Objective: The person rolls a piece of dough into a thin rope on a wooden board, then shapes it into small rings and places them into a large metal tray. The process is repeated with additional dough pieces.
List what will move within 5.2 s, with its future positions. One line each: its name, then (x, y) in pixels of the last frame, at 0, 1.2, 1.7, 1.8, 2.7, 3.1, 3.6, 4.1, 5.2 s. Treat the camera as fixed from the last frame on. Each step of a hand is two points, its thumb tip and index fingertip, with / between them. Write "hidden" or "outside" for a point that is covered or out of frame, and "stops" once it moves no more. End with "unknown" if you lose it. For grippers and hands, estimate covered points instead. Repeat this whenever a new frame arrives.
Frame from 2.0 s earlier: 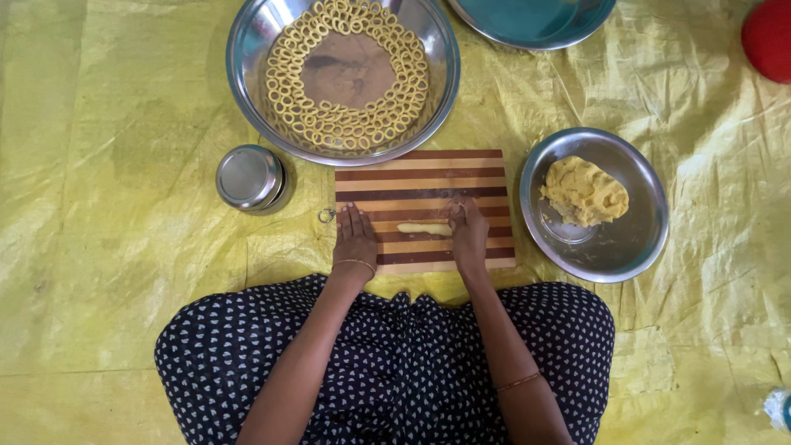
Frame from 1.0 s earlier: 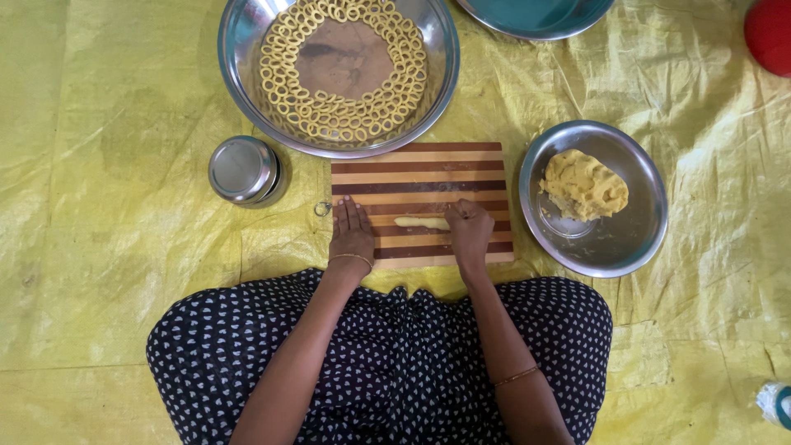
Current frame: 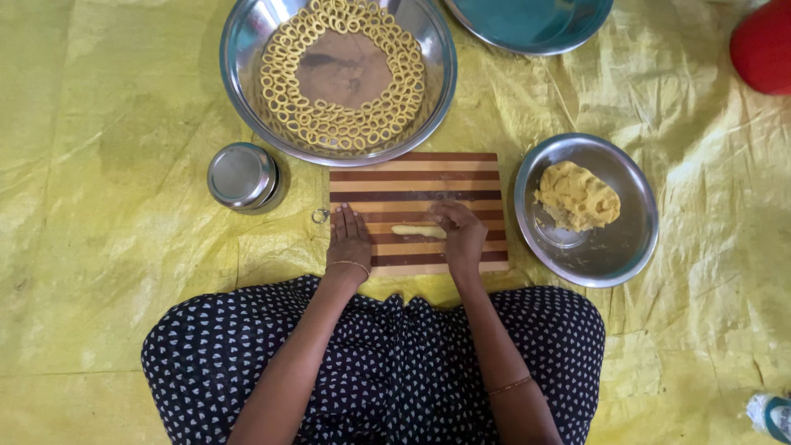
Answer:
small piece of yellow dough: (423, 231) (423, 231) (430, 233) (429, 232) (432, 196) (429, 238) (439, 188) (440, 197) (450, 177)
right hand: (441, 217)/(432, 206) (451, 216)/(458, 236) (434, 244)/(424, 231) (417, 256)/(406, 231) (393, 198)/(412, 170) (431, 273)/(442, 241) (462, 148)/(492, 123) (453, 179)/(486, 157) (429, 134)/(453, 110)

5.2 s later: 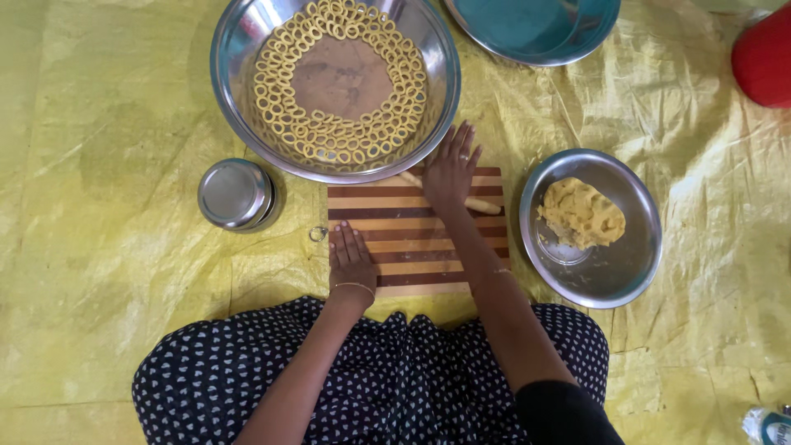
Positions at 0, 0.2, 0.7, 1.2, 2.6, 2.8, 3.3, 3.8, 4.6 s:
small piece of yellow dough: (450, 195) (444, 201) (436, 258) (443, 247) (438, 237) (445, 240) (420, 178) (434, 254) (409, 235)
right hand: (428, 150)/(453, 125) (415, 164)/(438, 137) (397, 270)/(403, 241) (455, 228)/(447, 217) (438, 257)/(443, 249) (436, 259)/(456, 257) (416, 181)/(430, 180) (423, 282)/(438, 252) (410, 205)/(431, 182)

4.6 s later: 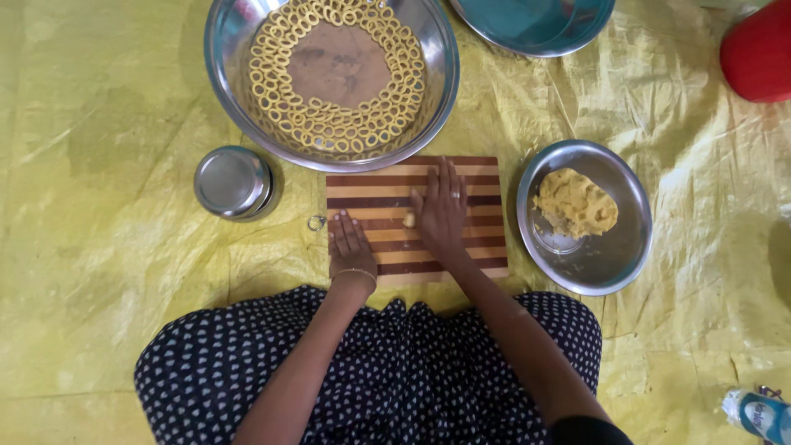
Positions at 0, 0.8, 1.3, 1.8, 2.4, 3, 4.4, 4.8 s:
small piece of yellow dough: (413, 220) (422, 257) hidden hidden (447, 193) (413, 265) (421, 246) (421, 246)
right hand: (415, 191)/(436, 167) (435, 258)/(436, 249) (386, 240)/(412, 207) (414, 210)/(421, 203) (468, 120)/(508, 103) (390, 290)/(412, 254) (465, 220)/(446, 214) (463, 226)/(473, 225)

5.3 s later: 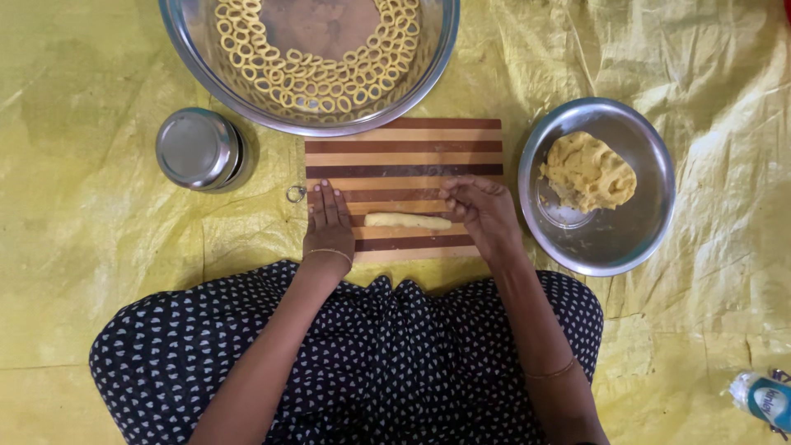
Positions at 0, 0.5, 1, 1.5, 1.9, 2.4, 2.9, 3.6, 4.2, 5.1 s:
right hand: (454, 186)/(448, 183) (442, 189)/(429, 189) (453, 185)/(446, 197) (454, 193)/(469, 212) (436, 190)/(438, 187) (465, 170)/(458, 192) (463, 199)/(471, 199) (459, 170)/(450, 182) (472, 191)/(484, 194) (447, 182)/(447, 166)

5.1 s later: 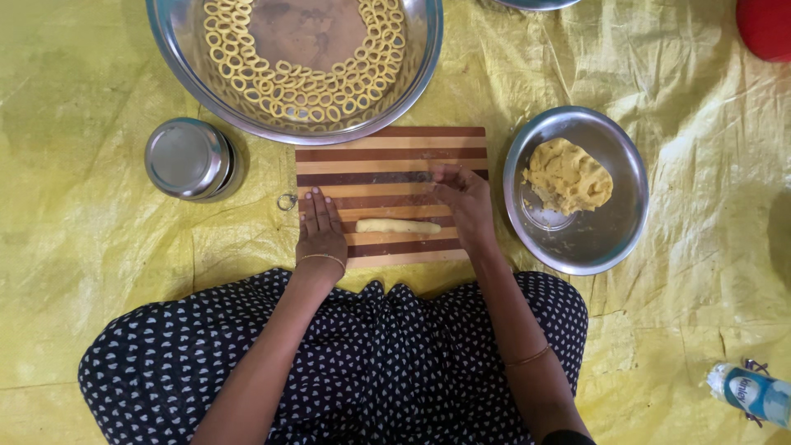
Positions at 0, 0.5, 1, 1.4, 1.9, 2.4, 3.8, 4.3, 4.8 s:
right hand: (435, 186)/(434, 170) (438, 187)/(432, 176) (438, 186)/(433, 177) (444, 180)/(437, 173) (446, 181)/(443, 177) (440, 184)/(440, 170) (445, 170)/(442, 183) (446, 182)/(449, 199) (443, 183)/(449, 206)

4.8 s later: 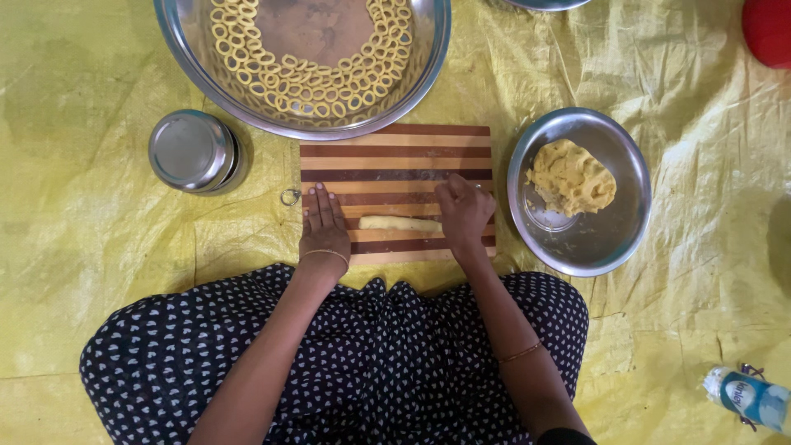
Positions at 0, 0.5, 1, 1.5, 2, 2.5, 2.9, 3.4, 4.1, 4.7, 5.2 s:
right hand: (447, 183)/(452, 206) (450, 184)/(449, 179) (446, 183)/(437, 179) (461, 165)/(456, 192) (448, 192)/(466, 196) (436, 191)/(435, 181) (454, 172)/(447, 186) (441, 186)/(436, 172) (447, 188)/(437, 175) (449, 167)/(434, 164) (432, 178)/(428, 148)

